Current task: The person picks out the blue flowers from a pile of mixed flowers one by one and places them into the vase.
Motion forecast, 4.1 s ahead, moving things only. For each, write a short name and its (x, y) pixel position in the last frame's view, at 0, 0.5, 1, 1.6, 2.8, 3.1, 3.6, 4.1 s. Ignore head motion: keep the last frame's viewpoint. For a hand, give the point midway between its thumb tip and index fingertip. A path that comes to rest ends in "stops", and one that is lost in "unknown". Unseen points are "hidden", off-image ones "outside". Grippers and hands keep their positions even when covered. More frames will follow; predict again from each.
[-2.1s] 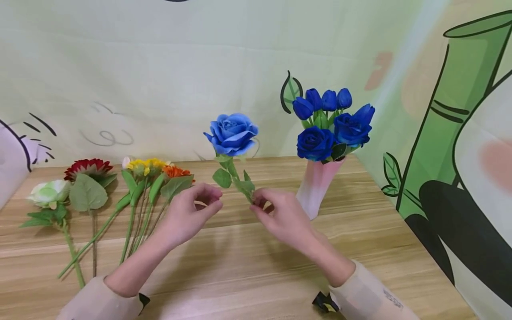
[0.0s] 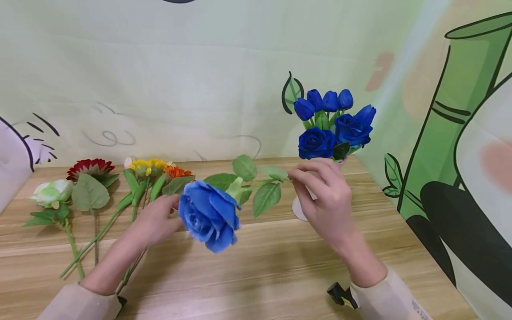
light blue rose: (210, 214) (257, 170) (325, 104) (345, 121) (320, 107) (325, 114) (336, 106) (333, 106)
right hand: (285, 172) (300, 159) (314, 144) (319, 151) (335, 153) (336, 155) (343, 148) (332, 128)

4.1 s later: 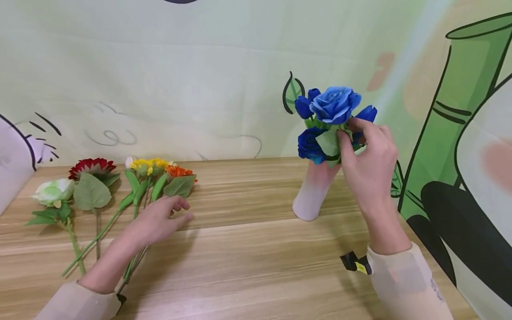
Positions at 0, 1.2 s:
light blue rose: (334, 106) (335, 131)
right hand: (333, 128) (328, 154)

